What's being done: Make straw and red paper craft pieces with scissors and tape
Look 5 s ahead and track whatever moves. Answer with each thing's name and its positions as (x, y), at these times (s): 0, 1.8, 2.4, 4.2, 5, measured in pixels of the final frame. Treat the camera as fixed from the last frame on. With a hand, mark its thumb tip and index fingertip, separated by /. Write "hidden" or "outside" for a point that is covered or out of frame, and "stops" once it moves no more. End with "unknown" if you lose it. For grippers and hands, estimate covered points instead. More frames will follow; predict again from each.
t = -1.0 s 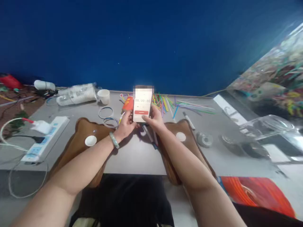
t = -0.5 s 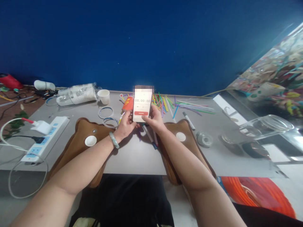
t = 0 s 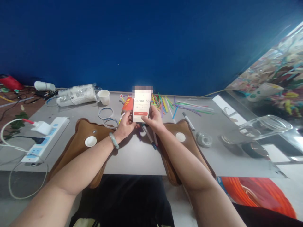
smartphone: (142, 105) (176, 83) (189, 86) (192, 86) (181, 88)
left hand: (140, 121)/(137, 113) (140, 123)/(141, 113) (141, 126)/(143, 120) (140, 126)/(143, 122) (145, 133)/(150, 130)
right hand: (140, 116)/(144, 106) (168, 92)/(182, 84) (179, 92)/(192, 86) (181, 92)/(194, 88) (173, 97)/(186, 89)

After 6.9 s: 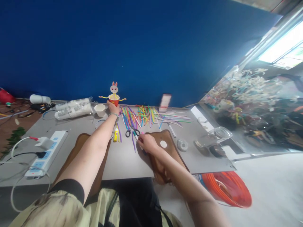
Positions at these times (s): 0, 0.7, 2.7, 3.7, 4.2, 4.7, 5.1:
left hand: (118, 105)/(109, 100) (124, 110)/(117, 104) (121, 120)/(120, 118) (121, 118)/(122, 120) (128, 121)/(124, 124) (125, 119)/(125, 122) (126, 118)/(127, 115)
right hand: (139, 140)/(139, 140) (139, 122)/(139, 123) (130, 122)/(133, 121) (132, 121)/(135, 124) (127, 121)/(129, 125) (136, 112)/(136, 113) (127, 117)/(127, 120)

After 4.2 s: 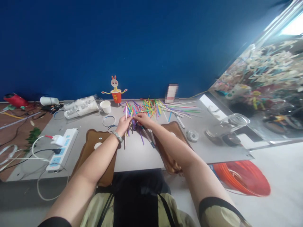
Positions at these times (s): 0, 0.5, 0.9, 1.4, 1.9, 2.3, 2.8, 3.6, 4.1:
pale pink straw: (126, 119) (126, 119) (129, 118) (130, 121) (136, 122) (135, 123) (135, 122) (137, 125) (140, 122)
purple straw: hidden hidden (133, 106) (135, 104) (137, 103) (133, 105) (131, 109) (132, 118) (139, 120)
left hand: (134, 116)/(131, 119) (131, 114)/(132, 117) (132, 112)/(133, 109) (133, 112)/(135, 110) (137, 115)/(136, 113) (137, 115)/(138, 112) (137, 114)/(138, 116) (134, 113)/(135, 114) (141, 119)/(140, 123)
right hand: (134, 116)/(136, 119) (141, 106)/(142, 108) (134, 112)/(134, 114) (134, 113)/(134, 114) (137, 111)/(137, 112) (137, 114)/(137, 114) (137, 112)/(137, 116) (137, 113)/(137, 116) (140, 110)/(141, 112)

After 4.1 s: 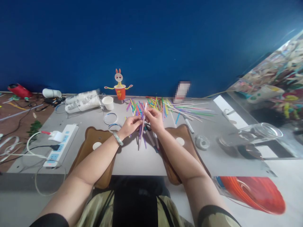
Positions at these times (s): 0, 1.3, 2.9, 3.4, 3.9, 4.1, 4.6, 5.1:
pale pink straw: (143, 124) (141, 124) (125, 111) (126, 111) (129, 113) (129, 113) (123, 111) (125, 111)
purple straw: (142, 121) (140, 125) (126, 114) (126, 114) (129, 116) (129, 116) (123, 114) (126, 115)
left hand: (145, 120)/(143, 124) (143, 119)/(141, 124) (127, 108)/(127, 112) (127, 107)/(128, 111) (131, 108)/(130, 114) (130, 109)/(129, 114) (123, 106)/(124, 109) (126, 107)/(125, 111)
right hand: (144, 110)/(145, 112) (141, 111)/(143, 113) (135, 114)/(137, 114) (141, 107)/(140, 107) unknown

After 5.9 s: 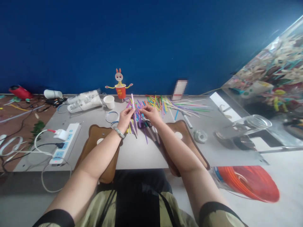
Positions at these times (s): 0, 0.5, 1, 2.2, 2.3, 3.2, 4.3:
pale pink straw: (134, 112) (137, 112) (135, 111) (137, 113) (136, 113) (132, 113) (128, 111)
purple straw: (134, 115) (137, 116) (134, 114) (137, 117) (137, 117) (131, 113) (127, 113)
left hand: (136, 108)/(135, 111) (139, 110)/(139, 112) (138, 108)/(136, 111) (139, 110)/(137, 112) (139, 110)/(137, 112) (134, 109)/(132, 111) (128, 104)/(127, 107)
right hand: (139, 109)/(142, 111) (143, 106)/(146, 108) (150, 102)/(151, 106) (139, 113)/(139, 115) (139, 113)/(139, 115) (163, 112)/(161, 111) (138, 119)/(139, 118)

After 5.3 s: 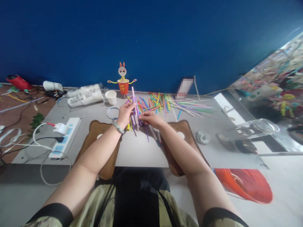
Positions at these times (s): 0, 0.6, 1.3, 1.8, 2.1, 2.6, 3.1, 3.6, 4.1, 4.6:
pale pink straw: (135, 108) (138, 106) (144, 114) stops
purple straw: (136, 109) (138, 109) (143, 119) (144, 119) stops
left hand: (137, 103)/(136, 105) (140, 105)/(139, 107) (147, 111)/(146, 112) (149, 113)/(147, 115) (149, 114)/(147, 116) (149, 114)/(148, 115) (149, 113)/(148, 115) (149, 114)/(147, 116) (149, 114)/(148, 116) (151, 115)/(148, 117)
right hand: (138, 118)/(140, 118) (137, 120)/(140, 121) (146, 108)/(145, 109) (147, 109)/(147, 111) (146, 110)/(147, 111) (146, 111)/(147, 112) (145, 110)/(145, 112) (146, 110)/(145, 113) (146, 110)/(147, 113) (148, 109)/(147, 112)

